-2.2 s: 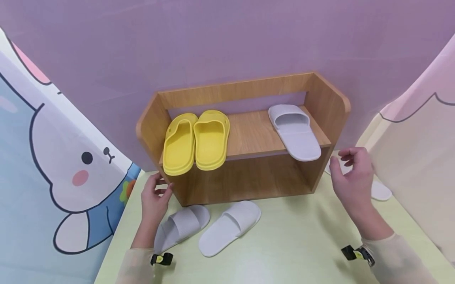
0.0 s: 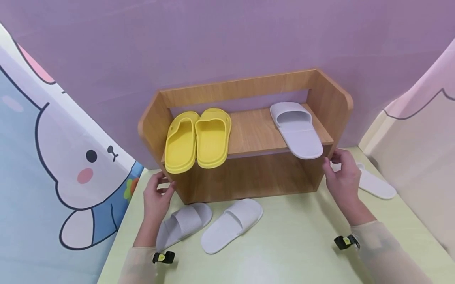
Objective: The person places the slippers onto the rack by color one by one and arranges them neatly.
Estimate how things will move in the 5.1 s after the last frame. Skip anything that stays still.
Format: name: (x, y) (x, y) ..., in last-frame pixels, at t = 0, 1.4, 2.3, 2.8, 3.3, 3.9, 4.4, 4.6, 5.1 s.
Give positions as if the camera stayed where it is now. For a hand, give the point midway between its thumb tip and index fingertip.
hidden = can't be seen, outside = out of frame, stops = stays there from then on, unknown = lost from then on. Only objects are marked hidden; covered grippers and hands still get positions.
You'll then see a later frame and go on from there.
light gray slipper: (184, 225) (184, 224) (188, 222) (214, 207) (242, 197) (242, 159) (247, 134) (247, 130) (247, 130)
left hand: (170, 176) (173, 232) (176, 232) (200, 219) (223, 210) (228, 179) (236, 153) (238, 146) (241, 141)

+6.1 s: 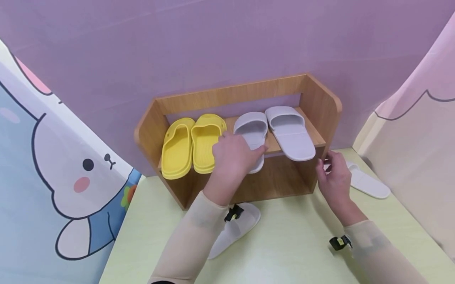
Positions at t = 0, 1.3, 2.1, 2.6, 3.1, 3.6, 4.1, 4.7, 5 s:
left hand: (250, 148) (255, 158) (253, 157) (253, 167) (232, 209) (219, 227) (216, 231) (220, 236) (221, 237)

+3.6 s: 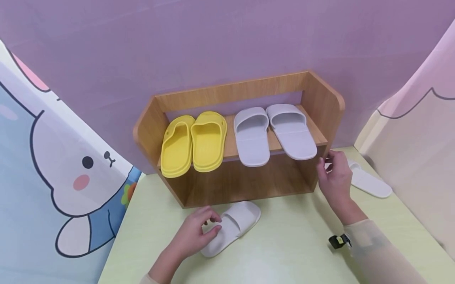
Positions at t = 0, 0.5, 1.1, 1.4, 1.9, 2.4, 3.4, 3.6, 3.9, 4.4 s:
white slipper: (230, 228) (230, 228) (231, 228) (230, 228) (230, 228) (230, 224) (211, 192) (210, 189) (209, 187) (207, 186)
left hand: (219, 226) (216, 230) (220, 235) (221, 236) (221, 236) (218, 231) (207, 205) (207, 201) (206, 198) (206, 196)

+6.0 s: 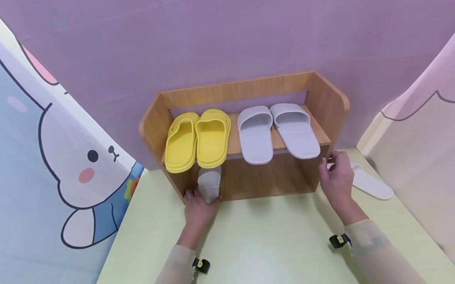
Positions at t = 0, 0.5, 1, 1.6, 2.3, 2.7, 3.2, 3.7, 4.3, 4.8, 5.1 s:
white slipper: (363, 181) (363, 181) (363, 181) (363, 181) (363, 181) (363, 181) (363, 181) (363, 181) (353, 175) (351, 176) (350, 177)
left hand: (207, 194) (188, 199) (173, 188) stops
right hand: (326, 157) (326, 157) (326, 157) (326, 157) (326, 160) (328, 171) (345, 169) (360, 172) (357, 177) (354, 181) (352, 182)

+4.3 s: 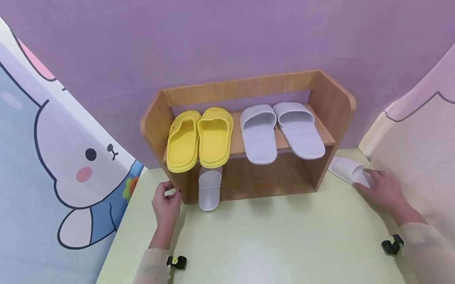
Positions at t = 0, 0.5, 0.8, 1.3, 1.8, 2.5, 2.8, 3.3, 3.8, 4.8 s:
white slipper: (360, 176) (358, 177) (357, 178) (356, 181) (353, 190) (352, 205) (341, 209) (313, 208) (289, 198) (257, 179)
right hand: (359, 177) (356, 181) (354, 182) (355, 186) (357, 195) (360, 208) (347, 212) (320, 212) (294, 202) (259, 183)

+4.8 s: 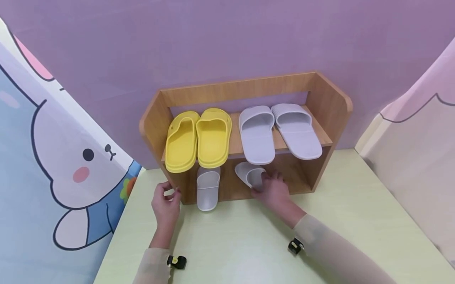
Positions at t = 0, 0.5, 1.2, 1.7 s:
white slipper: (255, 179) (244, 175) (238, 176) (235, 177)
right hand: (257, 184) (243, 177) (238, 180) (236, 180)

